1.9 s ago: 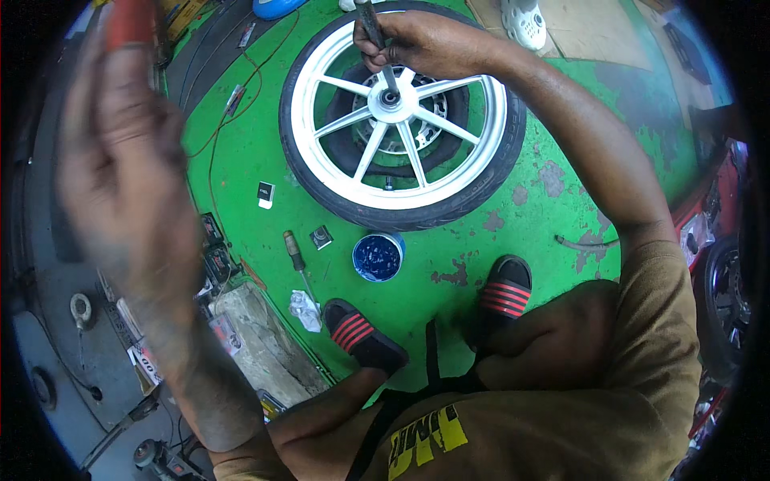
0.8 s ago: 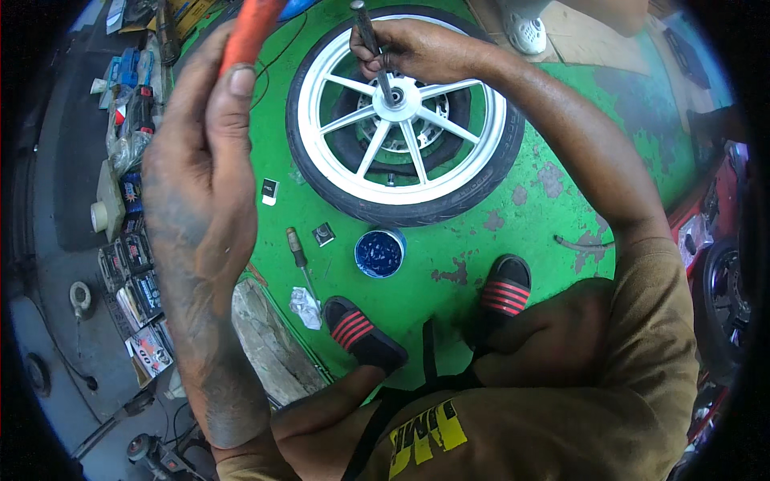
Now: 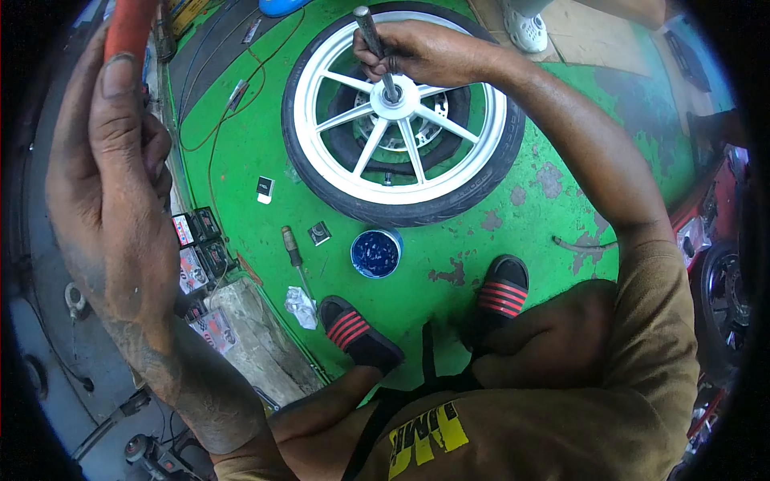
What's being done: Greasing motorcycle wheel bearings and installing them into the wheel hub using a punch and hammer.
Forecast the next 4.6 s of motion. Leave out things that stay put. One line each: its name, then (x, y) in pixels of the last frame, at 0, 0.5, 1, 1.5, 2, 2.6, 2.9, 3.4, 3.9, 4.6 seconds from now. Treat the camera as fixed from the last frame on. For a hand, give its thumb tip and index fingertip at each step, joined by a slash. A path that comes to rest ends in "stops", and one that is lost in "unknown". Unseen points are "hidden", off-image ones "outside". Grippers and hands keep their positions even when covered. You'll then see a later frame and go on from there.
orange-handled brass hammer: (130, 24) (139, 23) (251, 23) (196, 23) (261, 16) outside (192, 1) (223, 10) (212, 1) (287, 21)
long steel punch: (378, 53) (381, 57) (376, 55) (365, 54) (367, 47) (375, 45) (378, 47) (369, 60) (362, 56) (371, 54)
left hand: (153, 61)/(156, 11) (159, 77)/(161, 42) (246, 75)/(235, 37) (198, 73)/(200, 37) (235, 79)/(225, 54) (296, 49)/(275, 26) (195, 25)/outside (224, 69)/(217, 41) (205, 49)/(206, 7) (262, 65)/(252, 33)
right hand: (383, 65)/(378, 63) (387, 70)/(382, 67) (381, 63)/(378, 62) (368, 65)/(365, 65) (376, 55)/(373, 52) (374, 53)/(368, 50) (383, 57)/(383, 57) (374, 68)/(364, 67) (370, 62)/(365, 61) (373, 65)/(370, 64)

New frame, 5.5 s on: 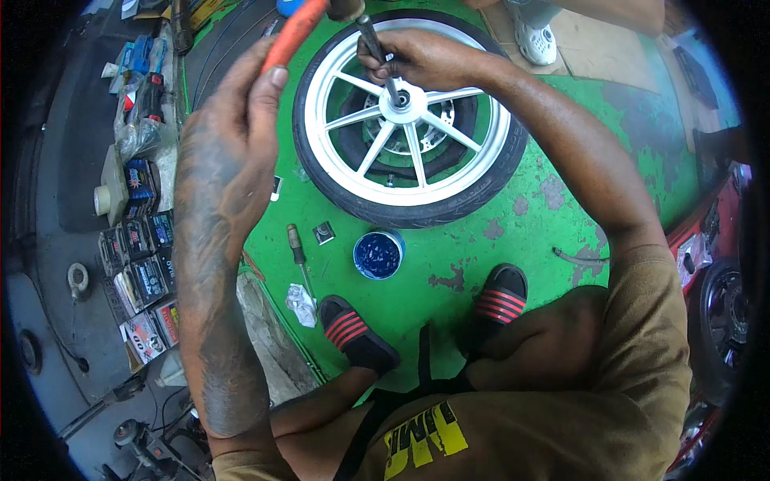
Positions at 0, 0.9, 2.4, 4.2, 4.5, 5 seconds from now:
orange-handled brass hammer: (296, 32) (296, 37) (264, 248) hidden hidden hidden
long steel punch: (380, 59) (371, 53) (287, 248) stops
white motorcycle wheel: (407, 115) (407, 115) (407, 115) (220, 155) (222, 148) (219, 156)
metal spacer sleeve: hidden hidden hidden (372, 147) (372, 147) (377, 132)
left hand: (277, 71)/(258, 51) (281, 84)/(271, 64) (285, 265)/(281, 258) (155, 238)/(132, 233) (165, 219)/(136, 216) (164, 236)/(135, 240)
right hand: (380, 69)/(381, 67) (378, 64)/(376, 60) (335, 211)/(339, 197) (386, 130)/(381, 111) (391, 160)/(377, 134) (392, 145)/(383, 124)

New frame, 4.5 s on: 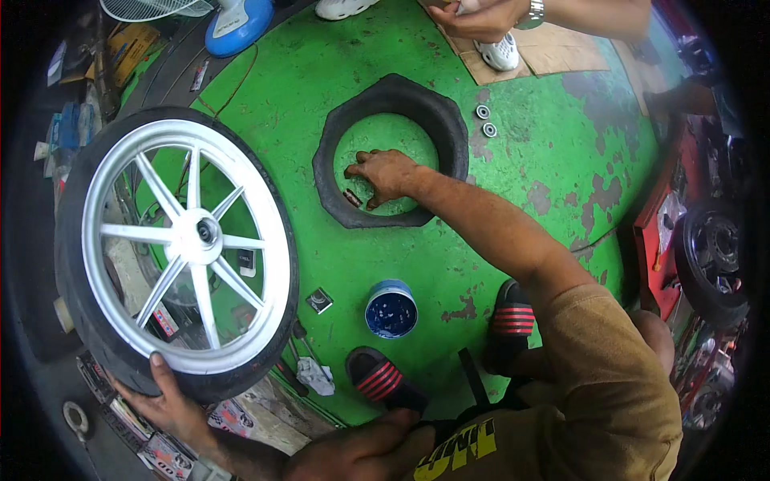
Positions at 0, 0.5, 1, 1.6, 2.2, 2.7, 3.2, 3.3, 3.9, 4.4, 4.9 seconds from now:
white motorcycle wheel: (186, 247) (183, 251) (217, 181) (391, 167) (398, 169) stops
metal spacer sleeve: (351, 197) (358, 181) (558, 224) (593, 185) (417, 158) (398, 160) hidden hidden hidden hidden hidden
crumpled white rag: (315, 376) (315, 376) (315, 376) (315, 376) (315, 376) (315, 376) (315, 376) (315, 376) (315, 376) (324, 355) (329, 356)
left hand: (152, 356)/(113, 354) (156, 372)/(123, 378) (172, 271)/(191, 206) (503, 255)/(481, 187) (378, 365)/(386, 328) (385, 388)/(392, 353) (378, 388)/(384, 352) (375, 387)/(382, 350) (288, 373)/(273, 357) (320, 375)/(301, 366) (336, 374)/(327, 368)
right hand: (373, 205)/(351, 178) (375, 191)/(359, 168) (564, 241)/(562, 212) (589, 204)/(598, 169) (438, 170)/(421, 144) (423, 163)/(407, 157) (422, 148)/(412, 133) (422, 140)/(409, 125) (383, 384)/(355, 366) (314, 366)/(313, 369) (345, 368)/(346, 360)

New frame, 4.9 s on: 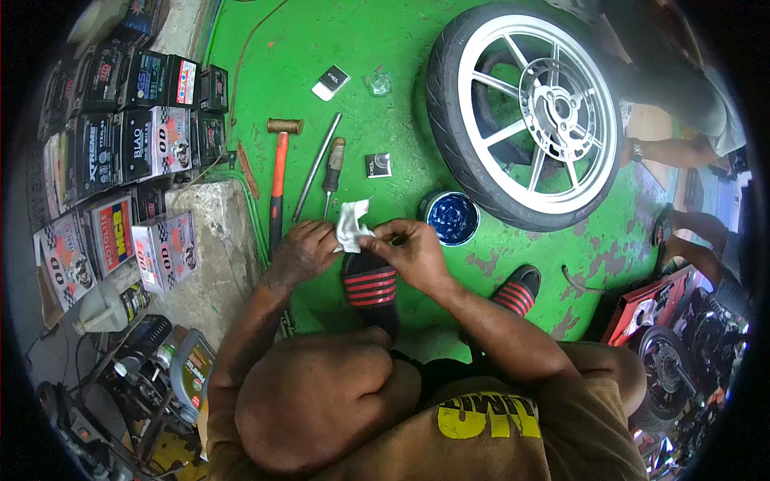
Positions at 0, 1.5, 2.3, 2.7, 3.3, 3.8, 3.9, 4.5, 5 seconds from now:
crumpled white rag: (353, 226) (374, 219) stops
small black bearing box: (379, 165) (387, 200) hidden hidden (367, 200) (370, 171) (371, 174) (356, 175) (332, 157)
left hand: (342, 252)/(337, 239) (370, 204)/(370, 189) (340, 216)/(342, 206) (336, 221)/(337, 199) (344, 196)/(344, 171) (362, 191)/(364, 163) (367, 184)/(367, 160) (371, 194)/(355, 149) (349, 177)/(321, 130)
right hand: (370, 246)/(374, 239) (381, 223)/(381, 189) (356, 231)/(358, 209) (358, 235)/(359, 220) (355, 224)/(358, 172) (408, 147)/(370, 153) (400, 146)/(365, 153) (374, 160)/(358, 159) (384, 160)/(365, 154)

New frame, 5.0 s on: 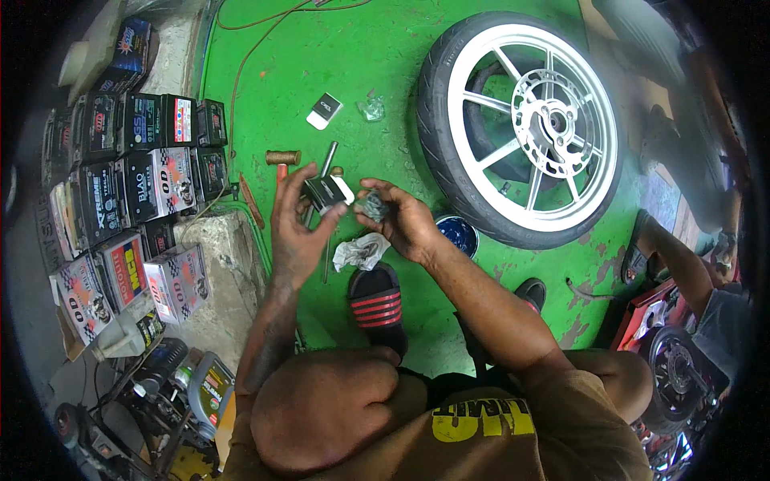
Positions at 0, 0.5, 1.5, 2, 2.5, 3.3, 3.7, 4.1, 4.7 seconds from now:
small black bearing box: (327, 192) (364, 147) stops
clear plastic bearing wrapper: (373, 207) (386, 203) (377, 234) (377, 205) (371, 203) (345, 139) stops
steel ball bearing: (374, 208) (387, 206) (382, 203) (379, 201) (376, 203) (406, 211) (410, 202) (414, 211) (405, 209)
thin metal pick: hidden hidden hidden hidden hidden (363, 237) (363, 220) (414, 240) (393, 227)
left hand: (345, 211)/(315, 167) (374, 203)/(372, 190) (374, 242)/(371, 245) (364, 229)/(357, 232) (362, 215)/(354, 213) (369, 229)/(363, 227) (356, 222)/(352, 216) (392, 241)/(394, 224) (389, 224)/(385, 220)
right hand: (380, 189)/(361, 184) (383, 213)/(384, 187) (376, 230)/(384, 233) (385, 173)/(376, 183) (373, 197)/(363, 193) (415, 210)/(399, 190) (428, 207)/(407, 178) (424, 231)/(409, 185) (417, 223)/(391, 192)

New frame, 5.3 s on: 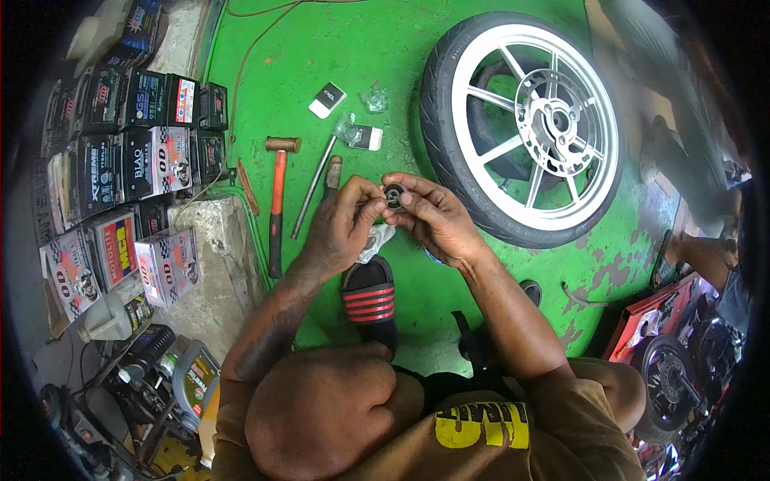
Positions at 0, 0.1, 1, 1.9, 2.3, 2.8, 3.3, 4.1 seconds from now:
steel ball bearing: (393, 196) (396, 197) (390, 200) (438, 184) (438, 184) (451, 172) (476, 168) (476, 168)
black bearing seal ring: hidden hidden (378, 201) (356, 185) stops
left hand: (382, 204)/(376, 200) (383, 203)/(375, 195) (381, 211)/(379, 201) (342, 196)/(341, 190) (353, 193)/(351, 188) (380, 216)/(379, 195) (435, 273)/(436, 233) (448, 277)/(437, 230)
right hand: (410, 191)/(386, 179) (396, 195)/(380, 181) (393, 198)/(384, 191) (448, 182)/(437, 167) (447, 182)/(434, 167) (465, 179)/(451, 153) (483, 184)/(478, 148) (485, 193)/(478, 149)

